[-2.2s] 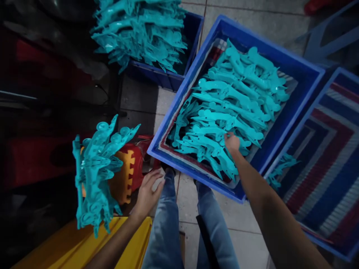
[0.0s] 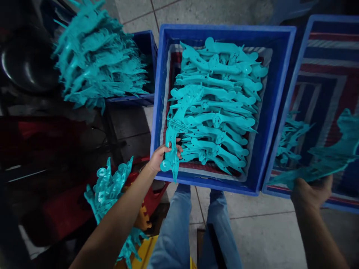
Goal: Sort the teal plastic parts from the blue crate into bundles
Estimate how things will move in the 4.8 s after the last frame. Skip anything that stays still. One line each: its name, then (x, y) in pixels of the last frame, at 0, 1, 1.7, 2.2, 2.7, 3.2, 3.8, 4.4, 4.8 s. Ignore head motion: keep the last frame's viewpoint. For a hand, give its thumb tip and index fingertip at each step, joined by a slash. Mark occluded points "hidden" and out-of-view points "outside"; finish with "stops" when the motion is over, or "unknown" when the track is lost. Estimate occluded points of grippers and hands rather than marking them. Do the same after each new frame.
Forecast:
teal plastic part: (175, 134) (203, 150) (335, 163) hidden hidden hidden hidden hidden hidden
teal plastic part: (328, 158) (304, 158) outside (165, 132) (148, 135) (135, 149) (154, 154) (164, 164) (152, 184)
teal plastic part: hidden hidden hidden hidden hidden hidden (177, 151) (200, 139) (162, 138)
left hand: (172, 149)/(181, 140) (202, 161)/(207, 150) outside/(324, 173) (177, 147)/(173, 148) (158, 149)/(156, 151) (140, 159)/(144, 158) (159, 176)/(152, 166) (187, 190)/(175, 178) (160, 209)/(156, 196)
right hand: (295, 174)/(318, 163) (290, 196)/(294, 174) (333, 213)/outside (244, 168)/(247, 162) (200, 162)/(197, 161) (171, 147)/(174, 143) (177, 165)/(179, 165) (189, 185)/(192, 174) (173, 189)/(176, 177)

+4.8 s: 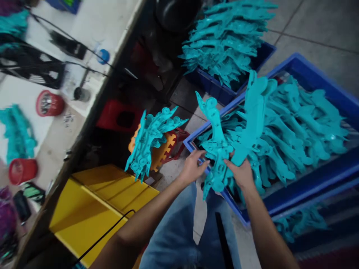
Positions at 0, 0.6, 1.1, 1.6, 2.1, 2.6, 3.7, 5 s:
teal plastic part: (216, 143) (177, 148) (143, 149) hidden hidden hidden hidden hidden
teal plastic part: (252, 123) (215, 101) (213, 115) (200, 141) (212, 171) (246, 169) (331, 212) outside
teal plastic part: hidden hidden hidden hidden hidden hidden (249, 152) outside
left hand: (209, 161)/(209, 152) (152, 158)/(151, 151) (138, 147)/(135, 146) (133, 140)/(130, 137) (204, 164)/(207, 159) (254, 182)/(248, 179) (243, 181)/(247, 173) outside/(347, 257)
right hand: (224, 158)/(227, 154) (213, 140)/(217, 140) (206, 145)/(211, 144) (205, 147)/(200, 152) (236, 190)/(230, 180) (256, 194)/(256, 180) (329, 250)/(309, 229) outside

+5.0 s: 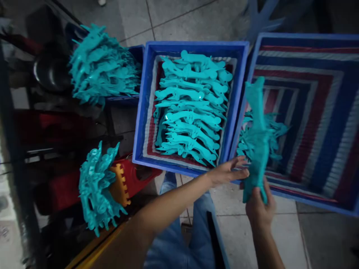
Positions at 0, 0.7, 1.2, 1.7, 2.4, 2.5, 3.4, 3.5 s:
teal plastic part: (257, 140) (101, 133) (104, 134) (138, 137) (163, 135) (162, 136) (127, 150) (106, 158)
teal plastic part: hidden hidden (154, 131) (148, 136) (175, 141) (174, 140) (128, 146) (109, 153)
teal plastic part: hidden hidden hidden hidden (252, 143) (273, 148) hidden hidden
left hand: (253, 174)/(250, 158) (116, 151)/(117, 152) (115, 148)/(118, 149) (144, 152)/(149, 149) (172, 158)/(179, 152) (171, 159)/(179, 153) (128, 183)/(132, 170) (110, 190)/(114, 179)
right hand: (251, 185)/(253, 173) (156, 142)/(159, 135) (152, 147)/(156, 137) (152, 166)/(155, 154) (228, 177)/(228, 172) (244, 176)/(246, 171) (123, 166)/(130, 152) (105, 175)/(112, 161)

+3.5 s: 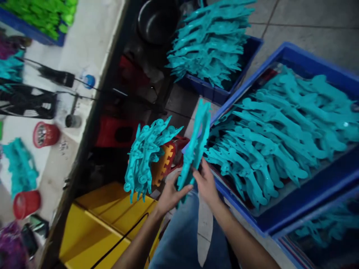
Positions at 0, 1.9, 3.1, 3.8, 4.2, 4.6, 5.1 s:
teal plastic part: hidden (172, 133) (265, 179) (264, 173) (268, 182) (238, 167) (178, 132)
teal plastic part: hidden (213, 133) (277, 191) (274, 187) (281, 192) (248, 171) (187, 136)
left hand: (192, 187)/(189, 171) (181, 161)/(179, 160) (286, 220)/(269, 199) (274, 217)/(264, 201) (279, 228)/(267, 210) (242, 211)/(233, 187) (190, 169)/(188, 163)
right hand: (192, 167)/(196, 152) (207, 133)/(207, 134) (267, 234)/(278, 204) outside/(356, 260) (331, 244)/(319, 230) (245, 183)/(240, 171) (220, 124)/(224, 123)

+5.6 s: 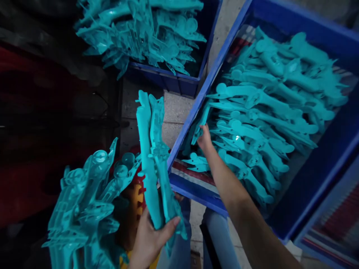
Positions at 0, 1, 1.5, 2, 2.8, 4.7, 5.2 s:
stack of teal plastic parts: (87, 213) (87, 213) (87, 213) (87, 213) (87, 213) (98, 241) (114, 224)
teal plastic part: (148, 161) (312, 233) (331, 235) outside outside hidden hidden
teal plastic part: (162, 161) (326, 236) (348, 247) outside outside hidden hidden
teal plastic part: (201, 123) (341, 227) outside outside outside hidden hidden
left hand: (177, 215)/(170, 202) outside/(304, 245) outside/(319, 263) outside outside outside outside
right hand: (200, 125)/(201, 120) outside outside outside outside outside outside/(94, 263)

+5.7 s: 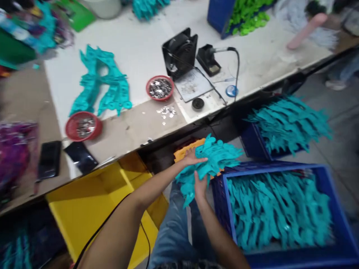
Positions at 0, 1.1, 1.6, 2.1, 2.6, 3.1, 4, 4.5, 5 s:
stack of teal plastic parts: (208, 164) (204, 166) (212, 172) (214, 173) (194, 164) (88, 64) (107, 58) stops
right hand: (198, 172)/(202, 169) (214, 159)/(200, 145) (217, 164)/(210, 155) (216, 170)/(209, 165) (206, 162)/(193, 149) (70, 22)/(84, 47) (92, 28)/(101, 31) (45, 17)/(52, 26) (219, 222)/(207, 209)

